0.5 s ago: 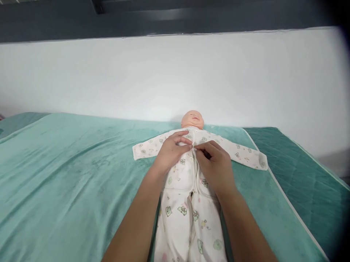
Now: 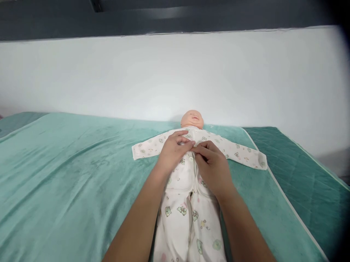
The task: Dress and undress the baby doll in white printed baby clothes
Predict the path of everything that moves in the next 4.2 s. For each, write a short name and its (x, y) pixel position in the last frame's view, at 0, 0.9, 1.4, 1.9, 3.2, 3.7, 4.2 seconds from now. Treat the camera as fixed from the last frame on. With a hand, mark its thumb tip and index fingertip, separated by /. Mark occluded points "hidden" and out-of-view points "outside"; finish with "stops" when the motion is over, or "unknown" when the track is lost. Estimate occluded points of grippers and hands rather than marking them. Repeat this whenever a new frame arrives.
left hand: (195, 141)/(195, 146) (193, 145)/(193, 145) (193, 144)/(193, 145) (192, 144)/(193, 145) (194, 141)/(196, 146) (193, 141)/(193, 141) (186, 150)/(189, 151)

